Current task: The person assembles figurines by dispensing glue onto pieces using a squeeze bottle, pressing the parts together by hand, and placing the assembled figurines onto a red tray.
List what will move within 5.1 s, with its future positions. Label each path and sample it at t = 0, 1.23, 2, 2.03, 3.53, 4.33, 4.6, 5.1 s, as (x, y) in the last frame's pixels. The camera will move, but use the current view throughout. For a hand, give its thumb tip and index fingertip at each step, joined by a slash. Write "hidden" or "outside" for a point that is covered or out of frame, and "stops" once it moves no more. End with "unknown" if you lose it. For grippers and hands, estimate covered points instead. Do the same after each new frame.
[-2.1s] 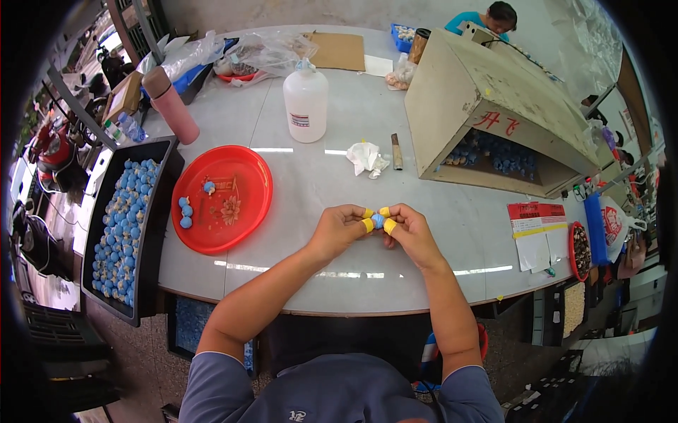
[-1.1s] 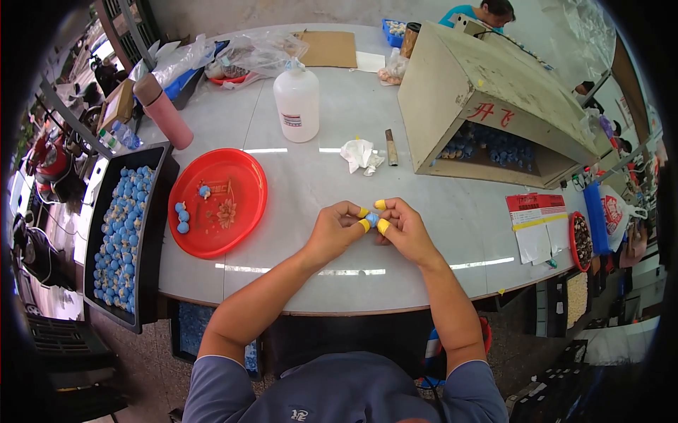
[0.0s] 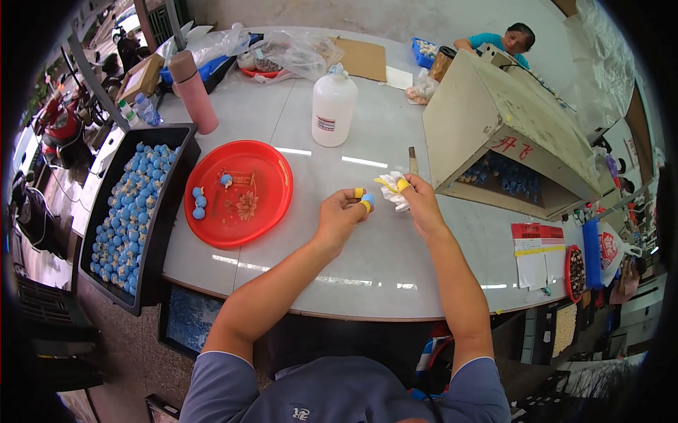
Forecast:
blue round-headed figurine: (368, 200) (386, 213) (386, 214) (388, 214) (387, 208) (395, 230) stops
crumpled white tissue: (395, 190) (389, 212) (398, 212) (401, 211) (412, 217) (389, 155) stops
left hand: (367, 199)/(364, 193) (377, 217)/(377, 208) (377, 221)/(375, 210) (378, 220)/(377, 210) (376, 210)/(378, 202) (396, 229)/(397, 225) (396, 234)/(397, 230) (396, 237)/(394, 233)
right hand: (397, 181)/(392, 180) (395, 223)/(392, 218) (407, 220)/(404, 210) (408, 218)/(407, 208) (407, 218)/(413, 212) (406, 234)/(402, 227) stops

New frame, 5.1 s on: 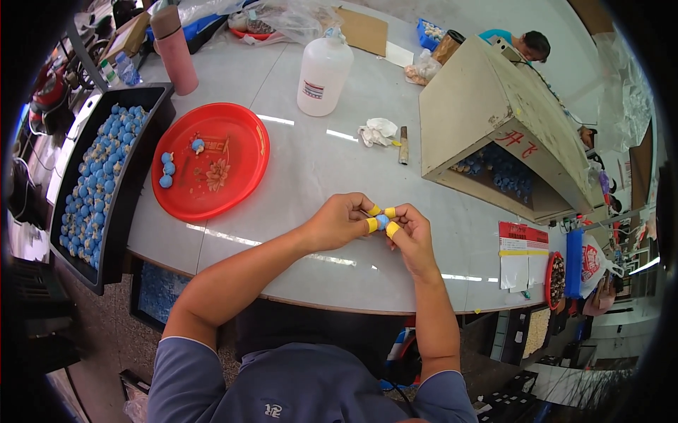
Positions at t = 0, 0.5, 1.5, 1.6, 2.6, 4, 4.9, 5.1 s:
blue round-headed figurine: (381, 221) (382, 218) (379, 217) (377, 218) (203, 174) stops
blue round-headed figurine: hidden hidden hidden hidden hidden (385, 211) (365, 225) (360, 227)
small glue squeeze bottle: hidden hidden hidden hidden hidden hidden (506, 292) (496, 273)
left hand: (377, 222)/(376, 217) (375, 213)/(378, 211) (375, 206)/(372, 210) (375, 208)/(372, 210) (351, 201)/(351, 175) (382, 222)/(382, 198) (363, 226)/(367, 218) (358, 229)/(365, 222)
right hand: (389, 224)/(387, 216) (398, 222)/(390, 209) (386, 214)/(382, 208) (385, 214)/(381, 208) (452, 174)/(457, 167) (392, 217)/(385, 204) (501, 284)/(508, 290) (490, 267)/(495, 268)

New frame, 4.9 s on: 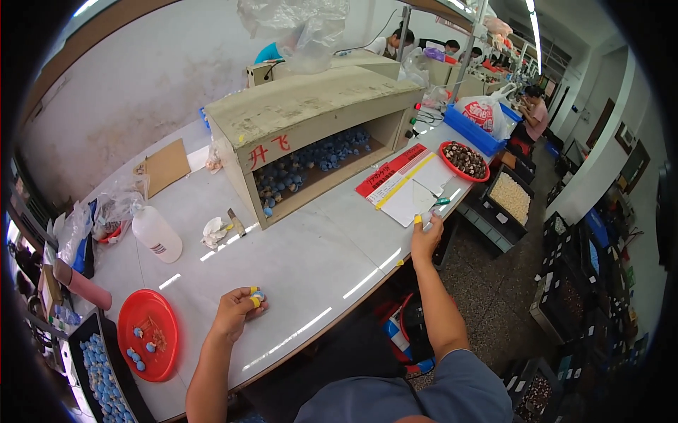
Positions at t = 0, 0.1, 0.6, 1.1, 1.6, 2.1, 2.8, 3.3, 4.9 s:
small glue squeeze bottle: (427, 219) (392, 222) (282, 285) (286, 300) (282, 302) (283, 308) (282, 308) (282, 309) (445, 209)
left hand: (257, 298)/(259, 290) (256, 303)/(259, 294) (262, 300)/(265, 294) (267, 309)/(271, 301) (266, 309)/(270, 302) (263, 307)/(267, 300) (263, 308)/(268, 300) (263, 307)/(267, 301) (250, 296)/(250, 290)
right hand: (416, 219)/(427, 216) (382, 224)/(389, 219) (278, 292)/(275, 279) (282, 303)/(279, 293) (278, 304)/(276, 294) (278, 308)/(277, 300) (277, 307)/(277, 300) (279, 308)/(278, 300) (444, 214)/(462, 206)

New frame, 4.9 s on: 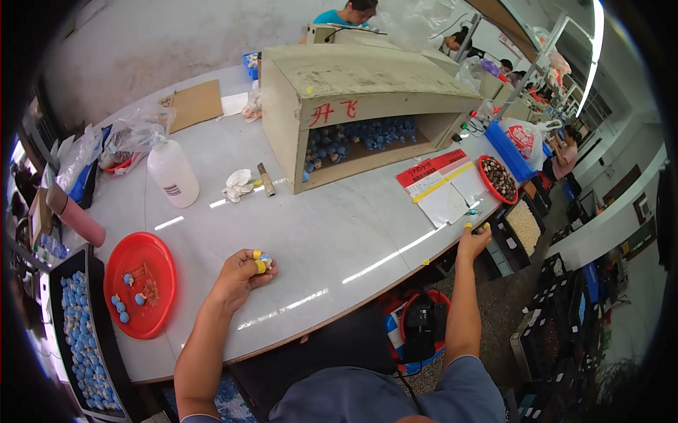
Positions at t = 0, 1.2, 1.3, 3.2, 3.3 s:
blue round-headed figurine: (266, 263) (269, 256) (270, 256) (269, 243) (269, 244)
left hand: (268, 261)/(269, 255) (269, 258)/(268, 251) (268, 258)/(268, 252) (264, 246)/(270, 240) (264, 246)/(270, 240)
right hand: (472, 226)/(490, 224) (365, 153)/(358, 140) (365, 154)/(359, 141) (283, 245)/(270, 229) (284, 245)/(269, 230)

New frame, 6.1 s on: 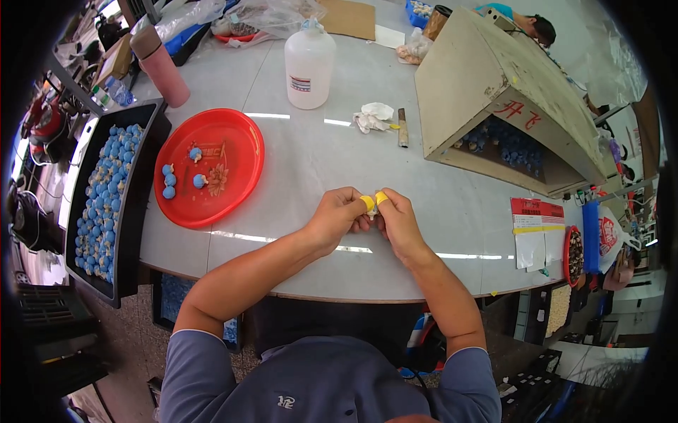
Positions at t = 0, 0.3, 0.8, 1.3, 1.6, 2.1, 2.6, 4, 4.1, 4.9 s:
blue round-headed figurine: (372, 209) (374, 205) (374, 193) stops
left hand: (370, 200)/(368, 208) (369, 194)/(368, 203) (363, 186)/(364, 186) (364, 197)/(365, 194) (363, 197)/(363, 196) (362, 194)/(363, 192) (361, 195)/(364, 192) (362, 195)/(360, 187) (362, 195)/(360, 187) (361, 187)/(364, 183)
right hand: (378, 195)/(375, 209) (379, 191)/(377, 206) (382, 193)/(376, 186) (377, 200)/(374, 194) (375, 201)/(374, 196) (377, 198)/(373, 190) (377, 198)/(372, 192) (378, 195)/(373, 186) (378, 195)/(373, 186) (378, 194)/(375, 194)

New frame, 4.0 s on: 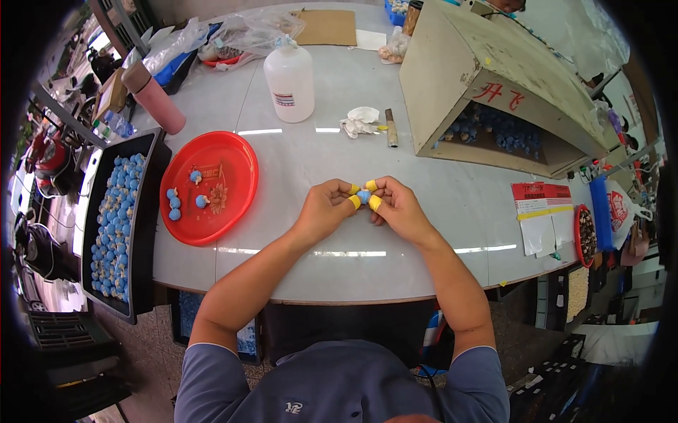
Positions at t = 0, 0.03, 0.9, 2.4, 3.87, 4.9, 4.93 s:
blue round-headed figurine: (363, 197) (363, 197) (364, 199) (182, 190) stops
blue and white figurine head: hidden hidden hidden hidden (447, 160) (376, 206) (375, 207)
left hand: (357, 199)/(356, 191) (357, 199)/(356, 191) (355, 191)/(358, 187) (294, 182)/(284, 150) (379, 194)/(370, 174) (379, 211)/(383, 197) (377, 211)/(381, 198)
right hand: (373, 197)/(367, 189) (373, 197)/(367, 189) (372, 196)/(370, 196) (438, 156)/(438, 150) (443, 164)/(454, 153) (538, 261)/(553, 273) (539, 258)/(553, 270)

